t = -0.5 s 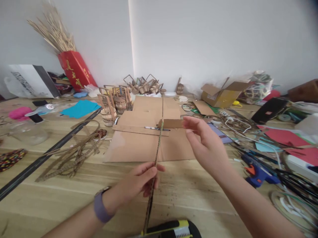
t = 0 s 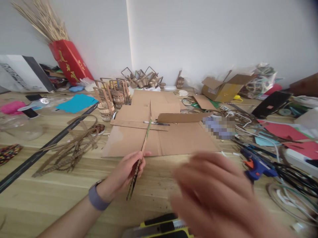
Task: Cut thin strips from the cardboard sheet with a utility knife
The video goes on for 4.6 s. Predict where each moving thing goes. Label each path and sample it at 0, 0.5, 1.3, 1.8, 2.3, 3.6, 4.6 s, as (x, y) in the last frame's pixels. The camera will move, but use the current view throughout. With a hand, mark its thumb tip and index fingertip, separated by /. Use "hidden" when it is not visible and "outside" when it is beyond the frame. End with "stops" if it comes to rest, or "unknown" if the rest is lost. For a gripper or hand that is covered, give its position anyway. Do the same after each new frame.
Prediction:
long thin cardboard strip: (144, 147) (144, 143) (155, 140) (162, 142) (158, 140) (146, 149) (160, 122)
thin brown cardboard paper strip: hidden hidden hidden hidden (158, 157) (88, 131) (94, 140)
left hand: (146, 152)/(150, 155) (143, 150)/(149, 153) (160, 158)/(162, 154) (167, 182)/(168, 175) (163, 177)/(166, 168) (92, 148)/(93, 144) (167, 174)/(171, 176)
right hand: (177, 188)/(165, 185) (159, 153)/(162, 153) (153, 186)/(164, 197) (159, 172)/(169, 186) (163, 171)/(163, 182) (165, 171)/(166, 181) (170, 163)/(168, 164)

